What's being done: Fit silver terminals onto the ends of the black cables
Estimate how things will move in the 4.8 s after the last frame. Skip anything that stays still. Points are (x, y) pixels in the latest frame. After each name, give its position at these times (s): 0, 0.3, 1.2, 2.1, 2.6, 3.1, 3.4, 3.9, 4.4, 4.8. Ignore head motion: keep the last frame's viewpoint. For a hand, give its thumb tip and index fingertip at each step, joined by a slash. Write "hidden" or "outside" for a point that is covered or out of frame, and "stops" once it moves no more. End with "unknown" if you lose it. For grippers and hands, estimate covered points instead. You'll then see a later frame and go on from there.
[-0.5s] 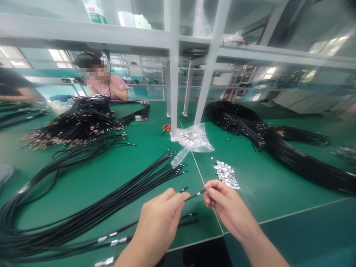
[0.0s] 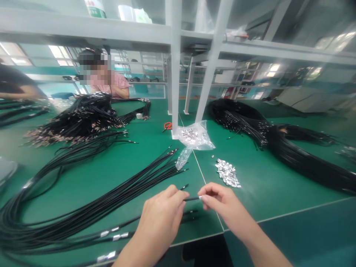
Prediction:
black cable: (189, 199) (179, 203) (185, 198) (190, 218) (185, 204) (190, 211) (186, 211) (169, 217) (166, 228) (148, 228)
silver terminal: (200, 197) (187, 204) hidden hidden hidden hidden hidden hidden hidden hidden
silver terminal: hidden hidden hidden hidden (208, 186) (207, 195) (202, 200) (189, 203) (148, 227) (121, 243)
left hand: (180, 202)/(190, 199) (180, 205)/(186, 201) (183, 200)/(186, 202) (203, 222)/(199, 215) (189, 201)/(196, 206) (188, 205)/(195, 209) (184, 206)/(195, 201) (185, 208)/(191, 198) (165, 229)/(163, 229) (110, 241)/(113, 240)
right hand: (202, 196)/(200, 199) (189, 202)/(188, 202) (207, 171)/(208, 175) (216, 156)/(218, 155) (210, 185)/(209, 182) (207, 195)/(206, 194) (204, 198)/(202, 200) (193, 199)/(192, 201) (202, 199)/(205, 198) (196, 196)/(196, 195)

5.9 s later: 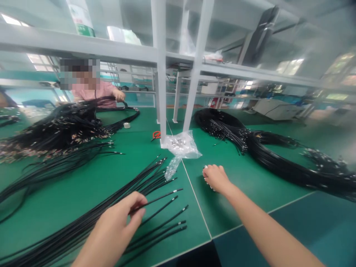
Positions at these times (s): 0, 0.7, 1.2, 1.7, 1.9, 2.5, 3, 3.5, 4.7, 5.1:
black cable: (161, 197) (176, 214) (174, 216) (170, 217) (162, 221) (174, 212) (174, 212) (176, 214) (165, 223) (168, 219)
silver terminal: hidden (190, 202) (182, 213) (174, 217) hidden hidden hidden hidden hidden hidden
silver terminal: hidden hidden hidden hidden hidden hidden (190, 197) (187, 206) hidden hidden
left hand: (146, 208)/(146, 208) (168, 221)/(175, 216) (169, 223)/(176, 216) (172, 219)/(172, 223) (151, 228)/(153, 226) (167, 216)/(170, 222) (167, 217)/(177, 209) (168, 221)/(178, 213) (128, 243)/(131, 247) (119, 218)/(121, 221)
right hand: (207, 177)/(207, 178) (191, 204)/(192, 202) (182, 213)/(184, 213) (177, 211)/(177, 215) (178, 210)/(178, 216) (199, 168)/(202, 169) (193, 194)/(192, 193) (189, 206)/(188, 205) (182, 210)/(184, 214) (210, 185)/(208, 182)

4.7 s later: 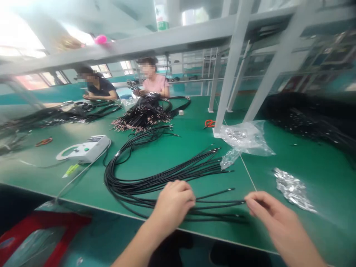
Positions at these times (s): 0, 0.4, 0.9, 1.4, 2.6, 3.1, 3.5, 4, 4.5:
black cable: hidden (208, 172) (218, 173) (242, 197) (231, 199) (223, 198) (233, 197) (234, 193) (236, 199)
silver terminal: hidden hidden hidden (260, 187) (233, 202) (203, 199) hidden hidden hidden
silver terminal: hidden hidden hidden hidden hidden hidden hidden (263, 181) (247, 198)
left hand: (191, 202)/(193, 205) (181, 181)/(181, 183) (205, 180)/(203, 180) (234, 199)/(242, 200) (229, 204)/(239, 194) (213, 202)/(215, 198) (228, 200)/(227, 204) (227, 195)/(233, 195) (225, 202)/(236, 203)
right hand: (247, 198)/(246, 203) (289, 187)/(282, 183) (282, 184)/(284, 188) (265, 186)/(261, 185) (236, 201)/(236, 200) (239, 198)/(241, 205) (280, 180)/(274, 180) (268, 180)/(264, 184) (253, 196)/(250, 199)

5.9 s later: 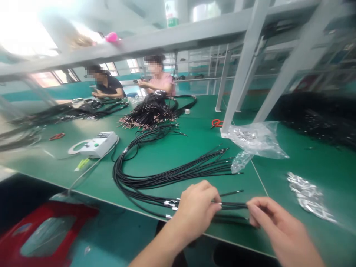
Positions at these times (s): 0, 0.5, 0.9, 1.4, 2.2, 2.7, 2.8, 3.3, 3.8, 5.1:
black cable: hidden (218, 164) (214, 165) (245, 208) (259, 211) (262, 212) (262, 214) (245, 210) (230, 206) (260, 208)
silver terminal: hidden hidden hidden hidden (288, 190) (280, 210) (279, 212) (256, 210) hidden hidden
left hand: (219, 207)/(220, 207) (174, 185)/(175, 182) (175, 179)/(177, 179) (232, 205)/(238, 206) (255, 208)/(266, 210) (255, 211)/(267, 212) (255, 211)/(267, 213) (253, 212)/(261, 206) (197, 202)/(199, 205) (257, 208)/(269, 211)
right hand: (252, 205)/(251, 212) (269, 200)/(262, 196) (260, 202)/(251, 194) (275, 196)/(266, 191) (292, 190)/(290, 193) (288, 212)/(285, 213) (284, 213)/(281, 214) (264, 207)/(261, 209) (267, 206)/(265, 214) (290, 196)/(286, 198)

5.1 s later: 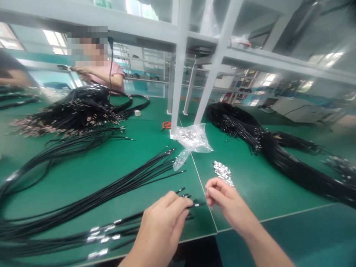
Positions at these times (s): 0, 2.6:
black cable: (191, 206) (174, 210)
left hand: (185, 209)/(194, 207) (96, 221)/(105, 214)
right hand: (210, 187)/(208, 189) (196, 205)/(194, 202)

